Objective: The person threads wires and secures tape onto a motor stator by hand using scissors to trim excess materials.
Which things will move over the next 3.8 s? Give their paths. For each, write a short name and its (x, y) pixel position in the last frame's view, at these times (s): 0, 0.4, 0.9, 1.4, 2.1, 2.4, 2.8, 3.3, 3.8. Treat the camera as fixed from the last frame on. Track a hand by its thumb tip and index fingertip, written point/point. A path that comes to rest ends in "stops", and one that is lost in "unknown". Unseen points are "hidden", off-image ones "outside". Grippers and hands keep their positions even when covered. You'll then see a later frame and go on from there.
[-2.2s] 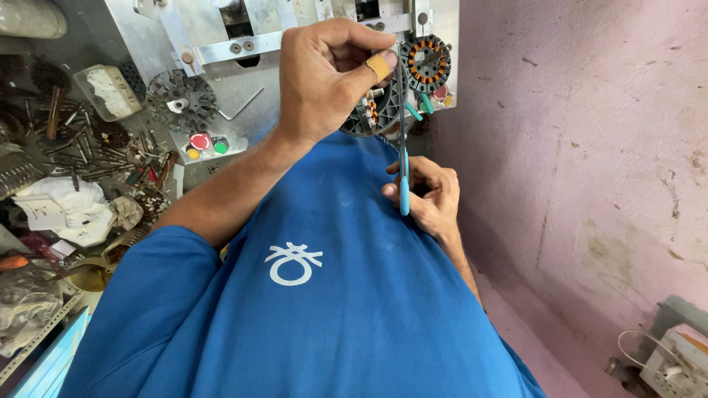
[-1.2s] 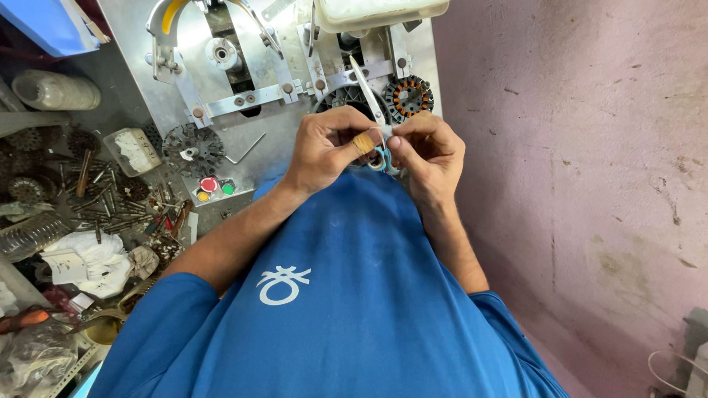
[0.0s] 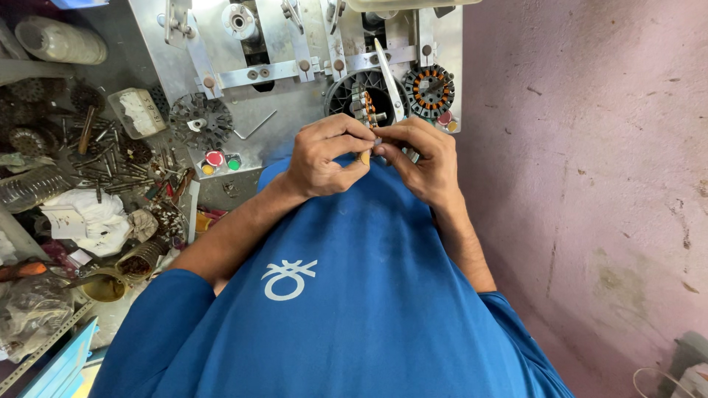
small translucent insulation strip: (376, 142) (365, 110) (367, 108) (364, 107) (361, 111) hidden hidden hidden hidden
left hand: (367, 150)/(368, 144) (377, 148)/(356, 68) (372, 151)/(365, 63) (352, 111)/(355, 103) (352, 112)/(353, 109) (350, 117)/(347, 111) (356, 133)/(351, 120) (358, 132)/(352, 122) (332, 106)/(335, 98)
right hand: (378, 144)/(380, 126) (372, 117)/(371, 105) (371, 110)/(370, 102) (375, 108)/(375, 103) (370, 112)/(370, 109) (365, 122)/(369, 110) (361, 146)/(368, 112) (376, 132)/(381, 111) (443, 48)/(462, 39)

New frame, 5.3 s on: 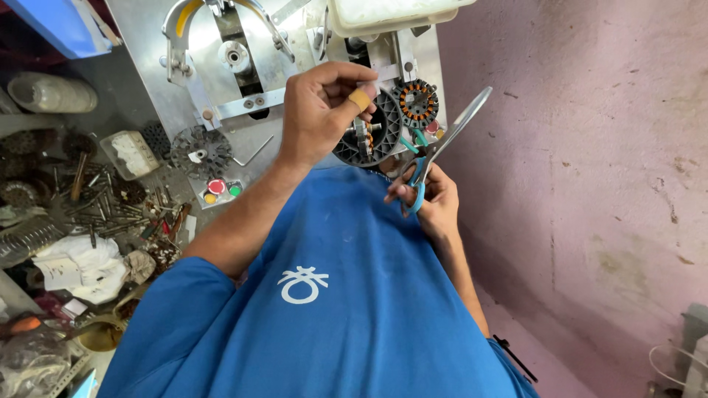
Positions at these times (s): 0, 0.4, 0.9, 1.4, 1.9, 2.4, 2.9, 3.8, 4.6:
blue-handled scissors: (436, 149) (380, 150) (370, 140) (378, 134) (365, 105) stops
copper-wound stator on a shaft: (364, 135) (364, 135) (364, 135) (364, 135) (364, 135) (364, 135) (364, 135) (359, 126) (357, 120)
small translucent insulation strip: (373, 84) (361, 75) (347, 70) (342, 74) (352, 106) (378, 127) (374, 133) (361, 108) hidden
left hand: (371, 87)/(375, 77) (359, 74)/(362, 68) (343, 72)/(344, 63) (344, 77)/(345, 67) (350, 108)/(352, 107) (372, 127)/(369, 121) (368, 137)/(367, 128) (378, 154)/(358, 87) (369, 148)/(358, 89)
right hand: (398, 187)/(403, 176) (368, 198)/(372, 182) (363, 190)/(366, 177) (371, 177)/(379, 165) (374, 144)/(378, 136) (382, 133)/(386, 128) (380, 137)/(381, 134) (365, 112)/(366, 101) (365, 121)/(365, 111)

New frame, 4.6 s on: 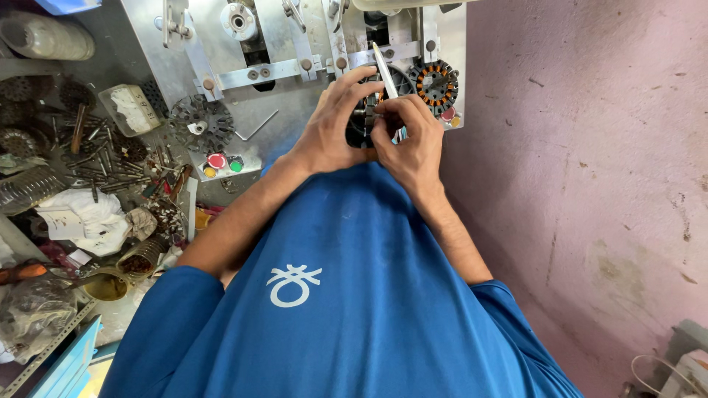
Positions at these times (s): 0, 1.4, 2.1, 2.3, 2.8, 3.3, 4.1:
blue-handled scissors: (394, 97) (394, 97) (394, 97) (394, 97) (403, 118) (440, 156) (412, 175)
copper-wound stator on a shaft: (371, 114) (363, 107) (358, 101) (364, 112) stops
small translucent insulation strip: hidden hidden hidden hidden (394, 154) (408, 133) (389, 126)
left hand: (381, 147)/(376, 84) (341, 112)/(337, 99) (314, 98)/(314, 84) (354, 133)/(357, 98) (392, 162)/(399, 147) (414, 134)/(414, 123) (393, 126)/(394, 115)
right hand: (380, 119)/(380, 109) outside unknown

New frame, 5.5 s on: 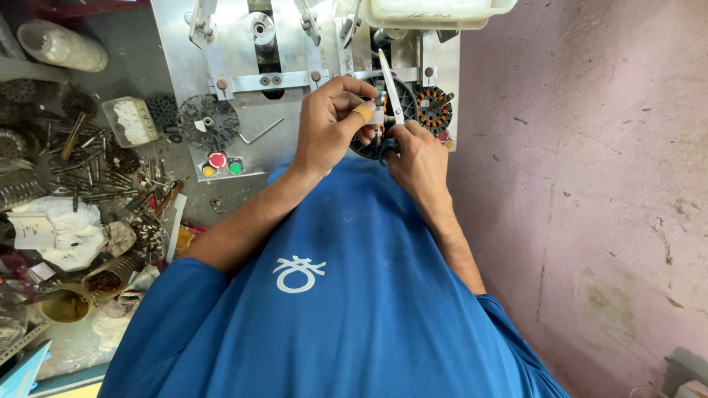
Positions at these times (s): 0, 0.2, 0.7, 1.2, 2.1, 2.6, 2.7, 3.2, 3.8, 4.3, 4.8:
blue-handled scissors: (397, 111) (394, 96) stops
small translucent insulation strip: (375, 114) (375, 107) (381, 132) (389, 120) (384, 121) (384, 124) (383, 122) (384, 92) (380, 99) (377, 104) hidden
left hand: (371, 104)/(375, 95) (375, 114)/(378, 99) (382, 132)/(389, 118) (384, 121)/(384, 112) (378, 118)/(379, 109) (378, 128)/(378, 123) (376, 128)/(375, 122) (384, 149)/(385, 66) (385, 140)/(385, 76) (364, 104)/(365, 98) (368, 103)/(370, 94)
right hand: (390, 150)/(390, 135) (385, 138)/(389, 126) (382, 140)/(388, 137) (394, 123)/(397, 120) (390, 122)/(393, 117) (387, 127)/(391, 124) (384, 126)/(390, 118) (390, 97)/(391, 85) (386, 105)/(386, 97) stops

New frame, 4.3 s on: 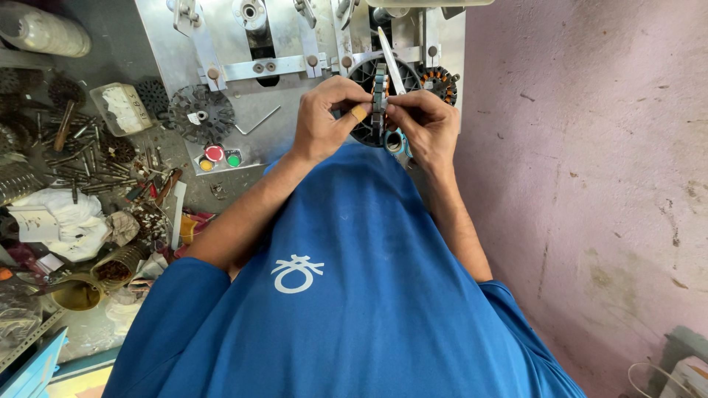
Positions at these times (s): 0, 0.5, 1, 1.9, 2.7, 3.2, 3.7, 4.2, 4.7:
blue-handled scissors: (399, 88) (399, 88) (399, 88) (399, 88) (399, 88) (406, 100) (433, 130) (399, 131) (400, 132)
small translucent insulation strip: hidden hidden hidden hidden (425, 101) (404, 99) (382, 72) (379, 61) (380, 61)
left hand: (365, 104)/(366, 98) (370, 104)/(371, 94) (362, 102)/(362, 98) (341, 246)/(385, 210) (422, 111)/(423, 91) (400, 102)/(404, 93) (386, 73)/(388, 61) (381, 62)/(382, 51) (383, 62)/(383, 52)
right hand: (388, 106)/(391, 100) (384, 103)/(387, 97) (402, 78)/(399, 72) outside (426, 107)/(433, 95) (403, 140)/(420, 124) (415, 184)/(413, 165) (390, 183)/(391, 170) (390, 184)/(394, 170)

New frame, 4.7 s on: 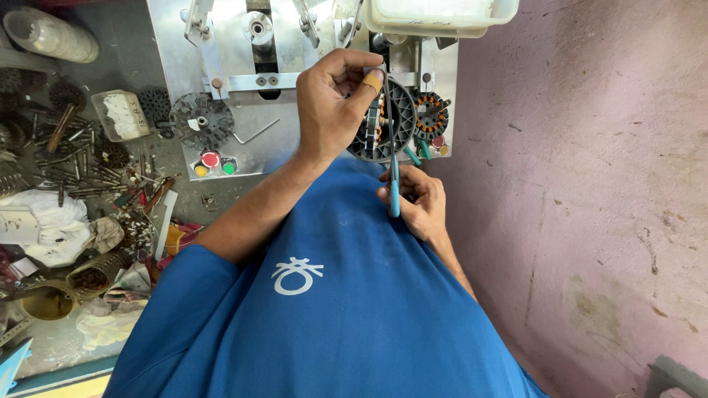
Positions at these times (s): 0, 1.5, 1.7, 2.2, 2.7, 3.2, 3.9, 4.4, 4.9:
blue-handled scissors: (392, 142) (397, 144) (408, 131) (402, 115) stops
small translucent insulation strip: (376, 71) (378, 79) (380, 80) (377, 88) (405, 128) (397, 138) (389, 110) (387, 115) (384, 120)
left hand: (378, 72)/(379, 63) (380, 79)/(378, 71) (384, 85)/(382, 74) (378, 94)/(381, 91) (399, 131)/(401, 124) (387, 143)/(391, 137) (390, 164)/(389, 88) (389, 158)/(391, 93) (370, 121)/(373, 115)
right hand: (380, 191)/(383, 179) (387, 188)/(394, 173) (392, 171)/(403, 165) (395, 150)/(404, 140) (409, 133)/(415, 126) (397, 143)/(405, 140) (391, 116)/(395, 106) (387, 121)/(388, 111) (391, 123)/(393, 117)

